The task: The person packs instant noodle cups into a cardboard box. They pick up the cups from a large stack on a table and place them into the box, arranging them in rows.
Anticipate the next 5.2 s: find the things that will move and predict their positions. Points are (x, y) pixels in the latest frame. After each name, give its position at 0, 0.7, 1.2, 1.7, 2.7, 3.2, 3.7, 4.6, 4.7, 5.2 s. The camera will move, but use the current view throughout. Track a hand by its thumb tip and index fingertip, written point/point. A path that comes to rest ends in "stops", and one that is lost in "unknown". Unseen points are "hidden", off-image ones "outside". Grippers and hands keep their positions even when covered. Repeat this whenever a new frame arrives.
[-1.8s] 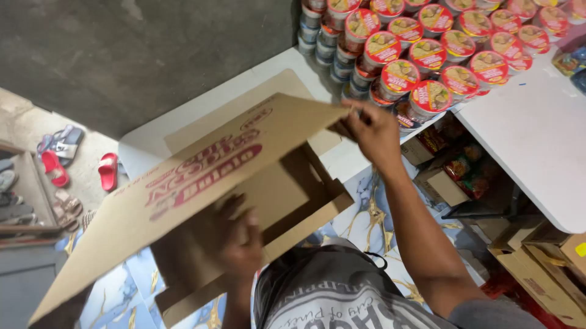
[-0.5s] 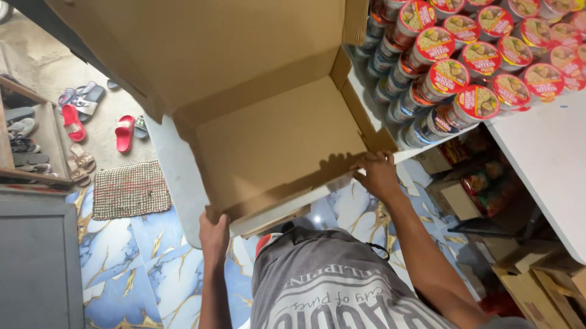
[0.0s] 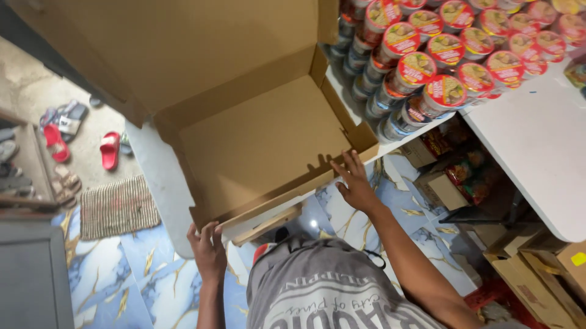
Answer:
red-lidded noodle cup: (446, 91) (446, 91) (446, 91) (446, 91) (435, 103) (385, 129) (319, 150) (269, 156) (269, 155) (261, 151)
red-lidded noodle cup: (417, 69) (417, 69) (417, 69) (417, 69) (404, 74) (346, 119) (280, 140) (231, 161) (230, 163) (226, 159)
left hand: (219, 229)/(216, 223) (225, 240)/(208, 223) (252, 240)/(235, 203) (414, 120)/(414, 91) (439, 69)/(433, 51) (384, 113)/(367, 100) (300, 144)/(276, 130) (238, 164)/(222, 157) (237, 166)/(224, 156) (232, 167)/(234, 155)
right hand: (338, 184)/(333, 161) (337, 180)/(332, 163) (360, 156)/(362, 139) (470, 95)/(494, 77) (457, 94)/(481, 79) (410, 125)/(417, 101) (328, 160)/(328, 134) (270, 168)/(270, 148) (270, 168)/(269, 147) (264, 159)/(259, 145)

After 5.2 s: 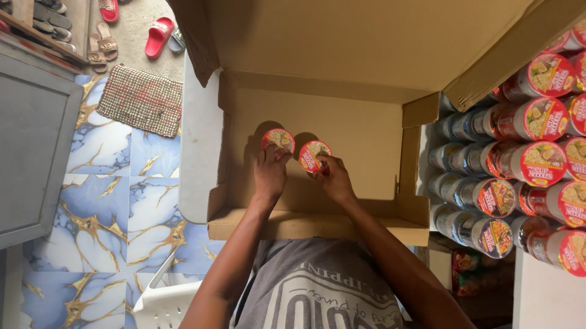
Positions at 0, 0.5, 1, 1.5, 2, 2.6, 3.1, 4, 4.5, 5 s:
red-lidded noodle cup: (315, 156) (293, 125) (286, 108) (283, 101) stops
red-lidded noodle cup: (277, 143) (256, 104) (250, 96) stops
red-lidded noodle cup: (574, 253) (574, 253) (574, 253) (574, 253) (574, 253) (574, 253) (574, 253) (583, 230) (585, 237) (546, 228)
red-lidded noodle cup: outside outside outside outside outside outside outside outside outside (575, 239)
left hand: (281, 165)/(290, 154) (261, 124)/(268, 113) (259, 115)/(264, 102) (257, 114)/(263, 101) (295, 180)/(293, 164) (378, 207)/(381, 190) (473, 261)/(483, 232) outside outside outside
right hand: (315, 174)/(319, 156) (298, 141)/(296, 122) (291, 126)/(290, 103) (289, 124)/(286, 98) (323, 196)/(325, 175) (400, 207)/(407, 188) (514, 256)/(535, 240) outside outside outside

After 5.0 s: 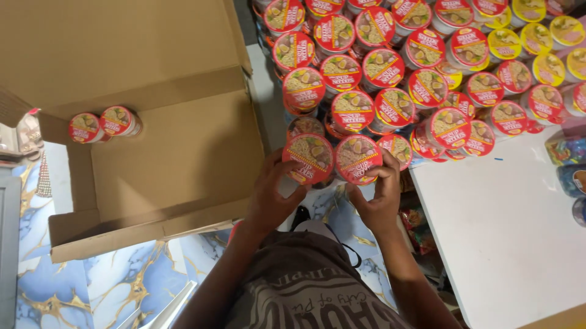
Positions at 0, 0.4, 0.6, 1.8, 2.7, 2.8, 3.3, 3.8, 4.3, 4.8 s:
red-lidded noodle cup: (308, 158) (227, 159) (185, 163) (167, 165) (158, 133) (156, 133) (154, 128) stops
red-lidded noodle cup: (358, 159) (281, 158) (240, 159) (195, 158) (190, 137) (188, 135) (187, 123) stops
left hand: (307, 188)/(297, 165) (224, 188)/(206, 166) (184, 188)/(157, 164) (156, 166)/(145, 162) (146, 135)/(139, 137) (145, 134)/(137, 137) (145, 131)/(145, 133) (151, 139)/(142, 139) (170, 171)/(164, 161) (236, 167)/(233, 153)
right hand: (349, 184)/(369, 172) (264, 187)/(278, 172) (220, 187)/(230, 170) (174, 173)/(179, 154) (166, 148)/(175, 132) (164, 146)/(172, 131) (166, 134)/(172, 118) (175, 139)/(173, 116) (206, 164)/(211, 150) (233, 165)/(237, 149)

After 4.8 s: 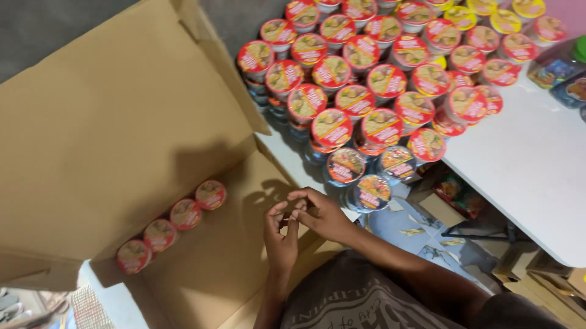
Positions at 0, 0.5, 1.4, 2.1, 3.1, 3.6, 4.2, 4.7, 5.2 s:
red-lidded noodle cup: (382, 126) (382, 126) (395, 126) (421, 136) (308, 211) (249, 232) (240, 206) (238, 205) (232, 195)
red-lidded noodle cup: (467, 104) (467, 104) (485, 105) (498, 111) (354, 187) (280, 216) (267, 197) (264, 195) (261, 190)
left hand: (295, 214)/(285, 203) (389, 182)/(372, 160) (420, 141)/(414, 136) (447, 155)/(440, 151) (341, 228)/(318, 225) (264, 242)/(243, 235) (250, 212)/(231, 203) (265, 232)/(250, 210) (264, 224)/(245, 199)
right hand: (296, 214)/(291, 198) (388, 183)/(386, 168) (476, 123)/(500, 95) (488, 128)/(520, 105) (360, 213)/(366, 188) (287, 235)/(285, 216) (270, 212)/(268, 195) (272, 215)/(264, 194) (273, 215)/(263, 196)

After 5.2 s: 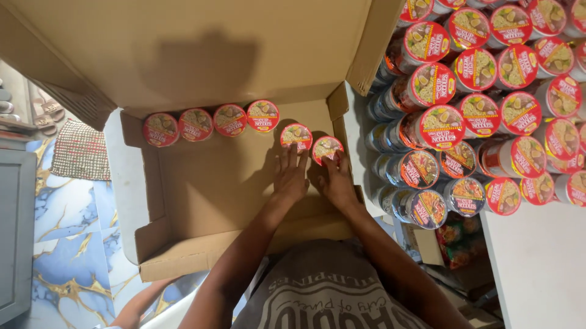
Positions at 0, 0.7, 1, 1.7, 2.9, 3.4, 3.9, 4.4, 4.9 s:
red-lidded noodle cup: (296, 138) (293, 124) (291, 120) (293, 112) (289, 116) (289, 116) (288, 113) (295, 111) (295, 112)
red-lidded noodle cup: (328, 151) (325, 129) (323, 119) (323, 109) stops
left hand: (306, 182)/(305, 149) (309, 168)/(305, 134) (309, 163)/(303, 129) (305, 154)/(301, 123) (231, 129)/(230, 138) (225, 124)/(223, 127) (205, 125)/(206, 130) (221, 126)/(218, 127) (273, 126)/(276, 117)
right hand: (321, 179)/(324, 157) (319, 158)/(321, 135) (317, 149)/(319, 125) (315, 141)/(319, 115) (268, 149)/(256, 128) (274, 149)/(260, 128) (283, 140)/(274, 116) (298, 136)/(295, 123) (286, 127)/(296, 109)

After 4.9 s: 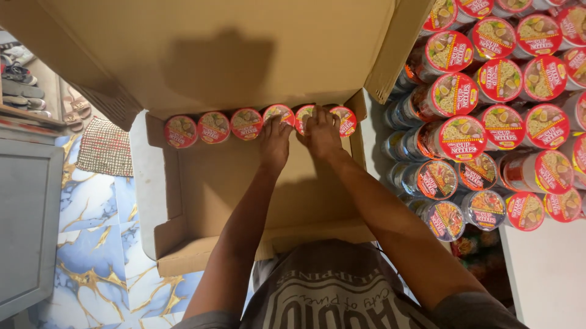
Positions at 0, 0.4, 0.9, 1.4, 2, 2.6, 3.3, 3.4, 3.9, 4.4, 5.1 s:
red-lidded noodle cup: (342, 122) (342, 122) (344, 120) (343, 117) (345, 111) (345, 107) stops
left hand: (287, 133)/(289, 124) (284, 132)/(287, 122) (285, 136)/(285, 121) (316, 147)/(320, 122) (312, 128)/(319, 104) (318, 132)/(319, 103) (302, 136)/(291, 106) (308, 139)/(307, 106) (300, 145)/(298, 108) (299, 142)/(292, 106) (306, 144)/(302, 112)
right hand: (299, 134)/(310, 116) (302, 136)/(310, 126) (316, 140)/(315, 129) (333, 141)/(338, 118) (336, 140)/(339, 114) (319, 133)/(333, 106) (324, 146)/(317, 114) (323, 146)/(318, 113) (320, 142)/(328, 108) (320, 137)/(326, 108) (316, 143)/(323, 111)

